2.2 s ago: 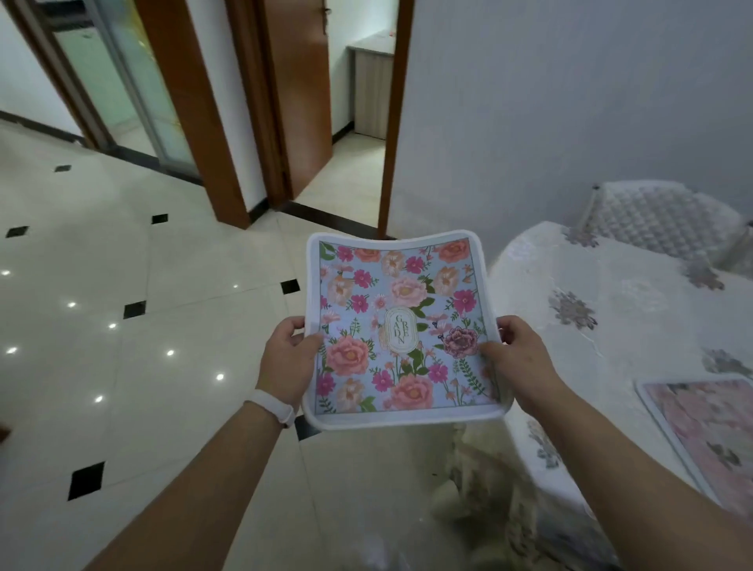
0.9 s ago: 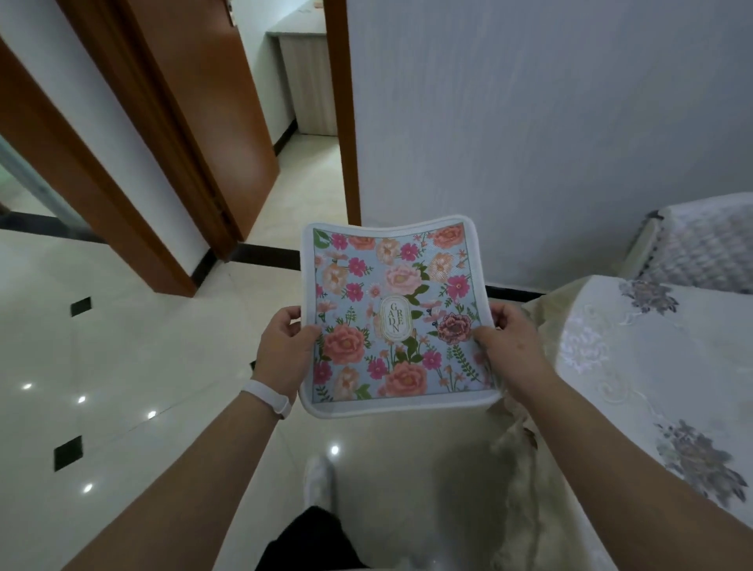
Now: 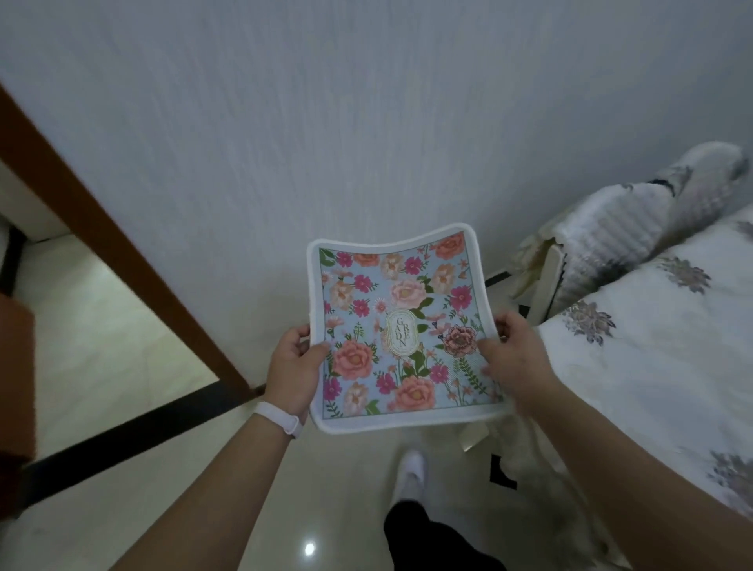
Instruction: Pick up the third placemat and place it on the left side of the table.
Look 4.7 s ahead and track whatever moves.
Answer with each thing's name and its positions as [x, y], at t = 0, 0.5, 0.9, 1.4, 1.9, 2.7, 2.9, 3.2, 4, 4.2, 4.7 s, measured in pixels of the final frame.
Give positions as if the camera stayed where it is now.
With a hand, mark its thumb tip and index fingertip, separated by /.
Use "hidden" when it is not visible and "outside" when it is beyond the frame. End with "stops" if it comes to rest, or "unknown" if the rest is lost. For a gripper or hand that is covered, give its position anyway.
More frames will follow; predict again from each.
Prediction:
blue placemat with pink roses: [402, 331] [459, 229] [504, 196] [549, 172] [615, 177] [731, 220] [752, 232] outside outside outside outside
left hand: [327, 343]/[323, 331] [405, 227]/[403, 216] [456, 184]/[455, 175] [500, 154]/[502, 145] [574, 143]/[577, 138] [706, 174]/[712, 173] [735, 184]/[743, 183] outside outside outside outside
right hand: [476, 333]/[482, 326] [512, 236]/[519, 229] [553, 207]/[560, 200] [594, 181]/[602, 173] [654, 195]/[662, 190] outside outside outside outside outside [749, 247]/outside

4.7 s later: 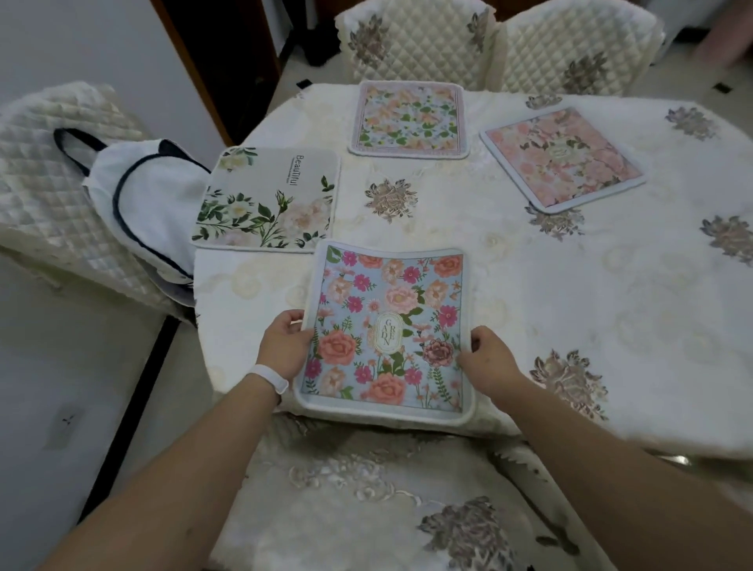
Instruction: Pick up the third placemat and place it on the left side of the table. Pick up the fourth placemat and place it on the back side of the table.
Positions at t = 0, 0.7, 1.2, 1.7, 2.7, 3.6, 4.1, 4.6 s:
blue placemat with pink roses: [388, 333] [390, 336] [390, 335] [396, 335] [369, 315] stops
left hand: [314, 327]/[311, 318] [314, 356]/[315, 345] [318, 410]/[310, 356] [316, 411]/[316, 356] [521, 371]/[515, 337] outside outside outside
right hand: [460, 351]/[462, 346] [468, 382]/[477, 362] [438, 426]/[455, 385] [442, 428]/[458, 382] [630, 369]/[627, 344] outside outside outside

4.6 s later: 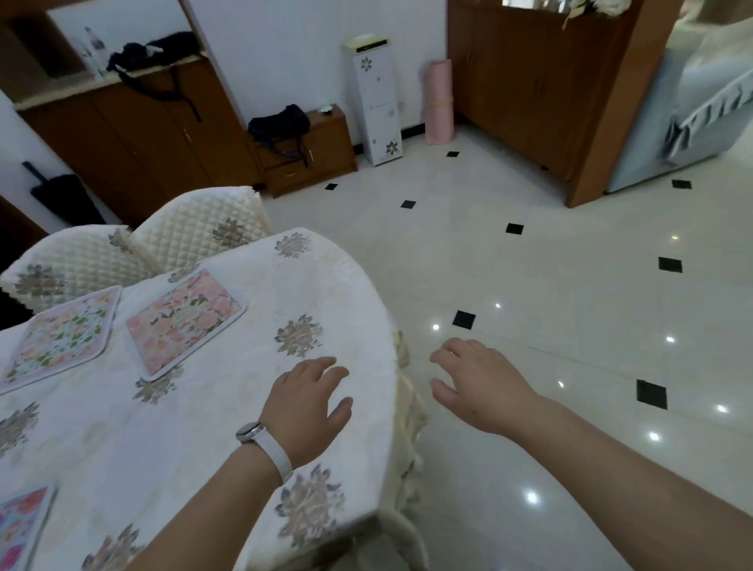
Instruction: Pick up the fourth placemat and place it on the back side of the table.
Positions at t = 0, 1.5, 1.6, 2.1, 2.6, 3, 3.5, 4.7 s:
left hand: [348, 399]/[345, 372] [387, 183]/[382, 175] [381, 179]/[375, 172] [344, 149]/[335, 146] [304, 168]/[295, 167] [250, 157]/[242, 154] [200, 170]/[189, 174] [198, 213]/[194, 223]
right hand: [433, 376]/[432, 358] [422, 165]/[419, 161] [413, 161]/[408, 159] [367, 132]/[361, 133] [309, 139]/[306, 145] [255, 133]/[251, 137] [196, 155]/[190, 162] [154, 194]/[152, 204]

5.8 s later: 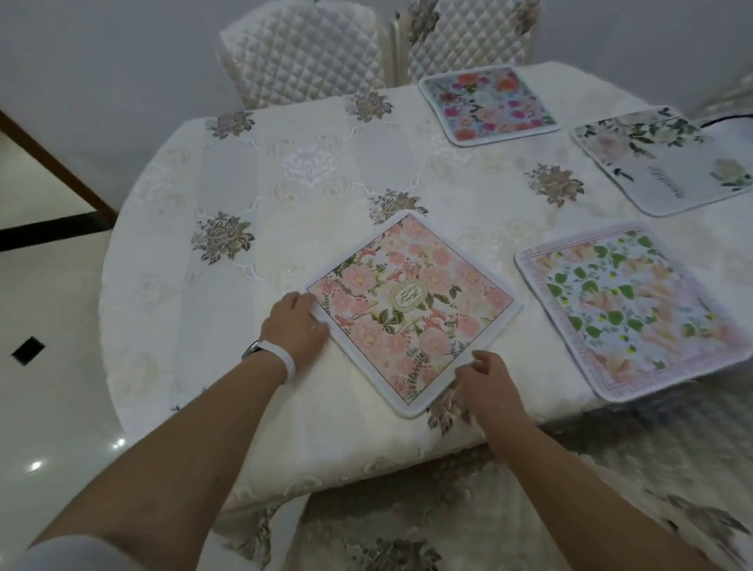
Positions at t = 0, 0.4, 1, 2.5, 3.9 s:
pink floral placemat: [408, 301] [410, 300] [410, 319] [385, 371] [410, 473]
left hand: [322, 324]/[312, 301] [330, 296]/[313, 272] [317, 339]/[315, 337] [337, 503]/[307, 440] [373, 541]/[364, 478]
right hand: [460, 367]/[471, 351] [471, 356]/[478, 350] [479, 372]/[480, 360] [477, 448]/[484, 387] [547, 465]/[539, 408]

